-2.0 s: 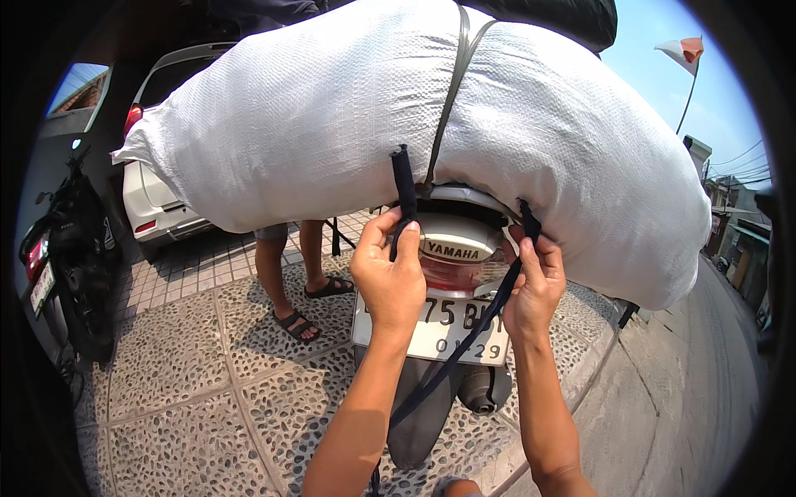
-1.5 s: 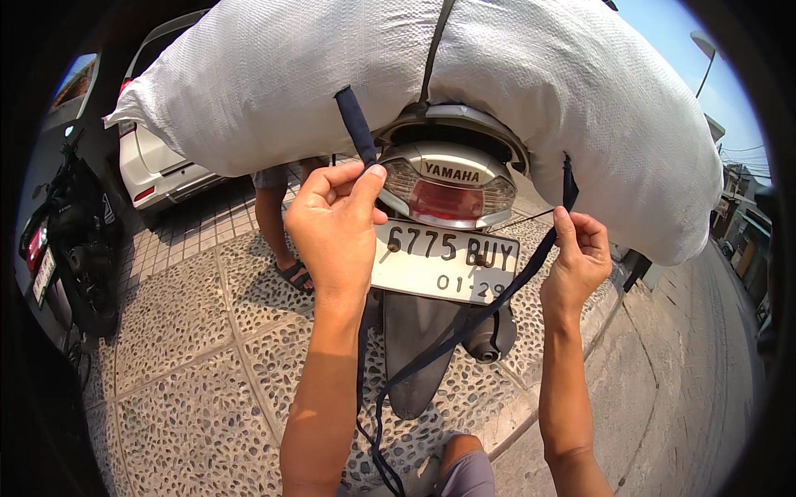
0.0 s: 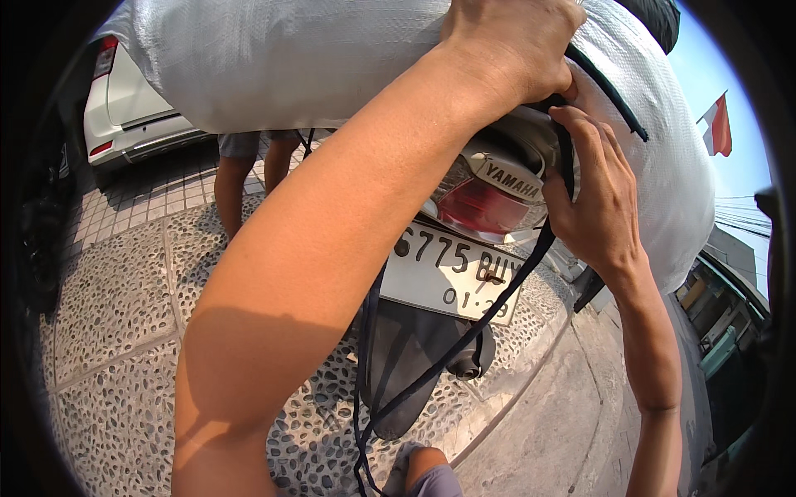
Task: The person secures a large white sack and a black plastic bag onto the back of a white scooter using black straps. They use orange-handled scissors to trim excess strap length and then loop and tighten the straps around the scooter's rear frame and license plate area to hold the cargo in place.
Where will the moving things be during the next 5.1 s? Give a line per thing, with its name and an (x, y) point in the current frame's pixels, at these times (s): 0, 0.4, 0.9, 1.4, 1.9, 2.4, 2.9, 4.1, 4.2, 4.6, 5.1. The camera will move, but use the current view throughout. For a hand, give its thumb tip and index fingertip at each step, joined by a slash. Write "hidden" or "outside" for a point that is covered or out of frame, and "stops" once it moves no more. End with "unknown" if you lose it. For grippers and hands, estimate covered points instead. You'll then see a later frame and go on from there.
long navy fabric strap: (371, 425) (365, 432) (359, 457) outside outside (456, 482) (468, 478) outside outside (429, 494) (435, 494)
left hand: (559, 60)/(533, 39) (565, 65)/(543, 41) (553, 66)/(537, 47) (548, 70)/(535, 51) (474, 117)/(463, 121) (483, 144)/(471, 139) (485, 159)/(479, 155) (445, 168)/(449, 204) (443, 148)/(454, 181) (465, 144)/(463, 161) (460, 119)/(454, 157)
right hand: (561, 168)/(555, 106) (558, 170)/(551, 106) (535, 171)/(542, 115) (546, 174)/(531, 102) (539, 181)/(555, 167) (569, 222)/(573, 211) (534, 169)/(527, 172) (519, 231)/(521, 209) (529, 184)/(524, 162) (489, 150)/(473, 132) (498, 160)/(474, 140)

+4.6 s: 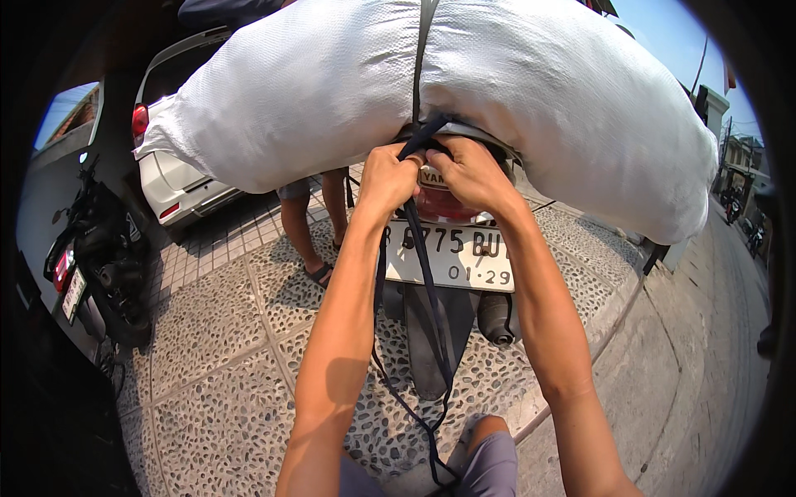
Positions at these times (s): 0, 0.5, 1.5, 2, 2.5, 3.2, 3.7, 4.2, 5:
long navy fabric strap: (432, 431) (437, 432) (440, 440) (451, 454) (417, 408) (416, 262) outside (395, 110) (426, 208)
left hand: (417, 156)/(422, 168) (406, 140)/(414, 168) (418, 158)/(419, 147) (410, 149)/(396, 151) (151, 160)/(194, 167) (65, 136)/(98, 146) unknown
right hand: (433, 155)/(425, 143) (437, 161)/(423, 150) (445, 176)/(419, 143) (504, 203)/(489, 158) unknown

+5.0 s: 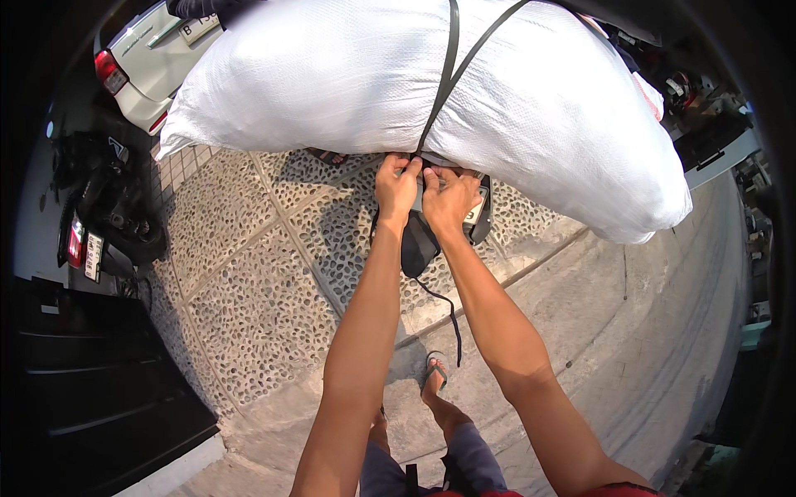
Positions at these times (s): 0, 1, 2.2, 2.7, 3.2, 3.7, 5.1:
long navy fabric strap: (419, 180) (440, 205) hidden hidden hidden hidden hidden
left hand: (417, 163)/(407, 154) (444, 227)/(431, 245) unknown
right hand: (426, 175)/(438, 174) (466, 273)/(461, 267) unknown

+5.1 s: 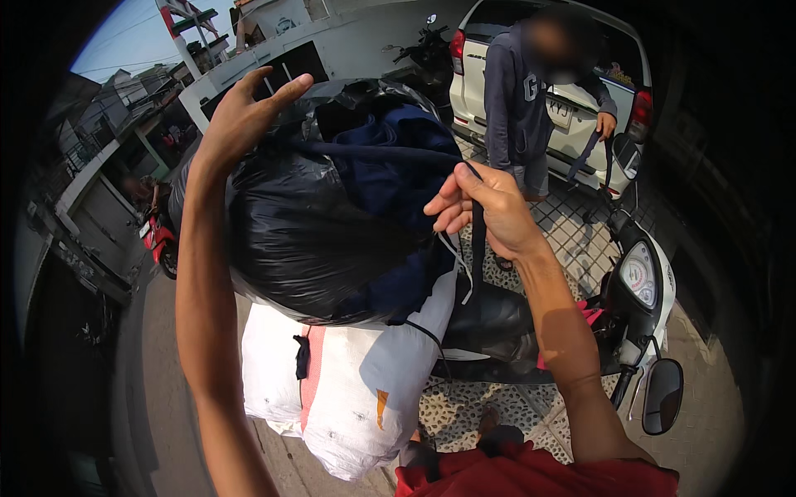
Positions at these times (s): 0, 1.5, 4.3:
long navy fabric strap: (373, 153) (382, 182) (343, 311)
left hand: (275, 93)/(248, 83) (345, 136)/(334, 125) (298, 272)/(296, 277)
right hand: (465, 151)/(449, 181) (461, 350)/(461, 337) (187, 178)/(176, 171)

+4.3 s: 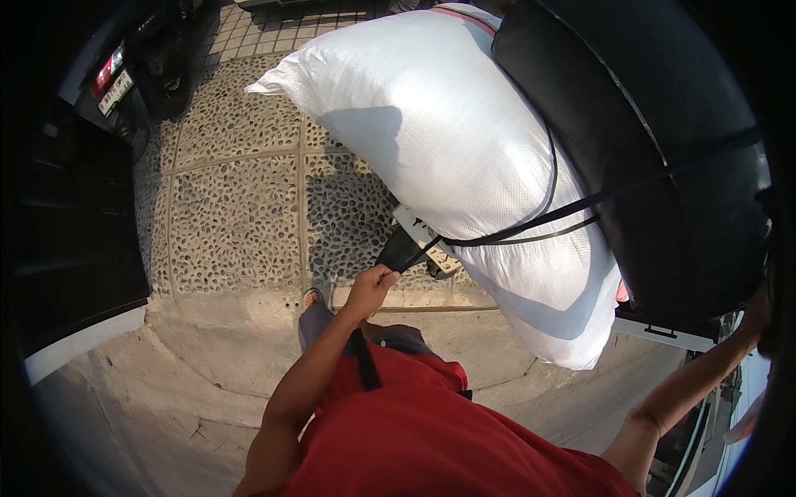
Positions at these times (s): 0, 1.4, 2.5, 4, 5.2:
long navy fabric strap: (522, 226) (537, 266) (572, 291) (724, 245) hidden
left hand: (395, 274)/(390, 283) (391, 275)/(382, 275) (342, 355)/(343, 339) (672, 32)/(671, 32) unknown

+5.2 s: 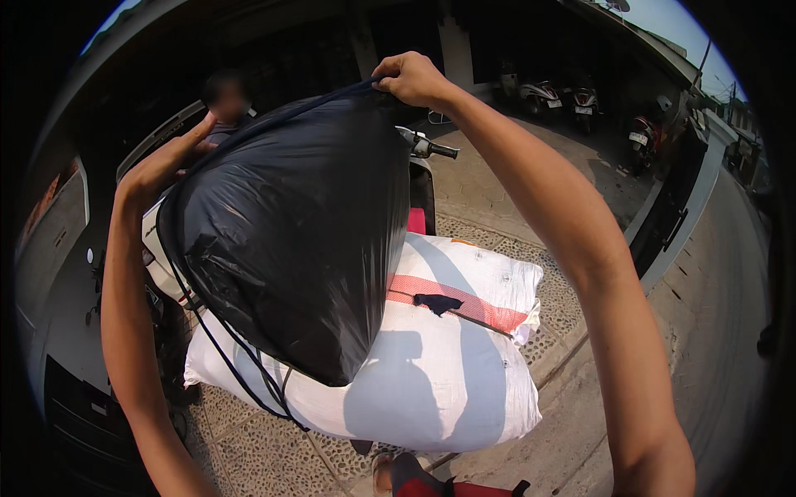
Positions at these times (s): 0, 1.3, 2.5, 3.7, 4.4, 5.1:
long navy fabric strap: (255, 124) (274, 90) (297, 160) (338, 153) (334, 156) (338, 198)
second navy fabric strap: hidden hidden (340, 182) (340, 182) (340, 182) (290, 201)
left hand: (217, 117)/(218, 148) (167, 195)/(162, 204) (355, 177)/(341, 158) (393, 169)/(385, 163) (395, 170)/(387, 161) (412, 201)/(406, 197)
right hand: (378, 84)/(376, 75) (338, 60)/(330, 64) (351, 195)/(347, 195) (327, 218)/(337, 209) (340, 229)/(334, 232) (324, 212)/(322, 213)

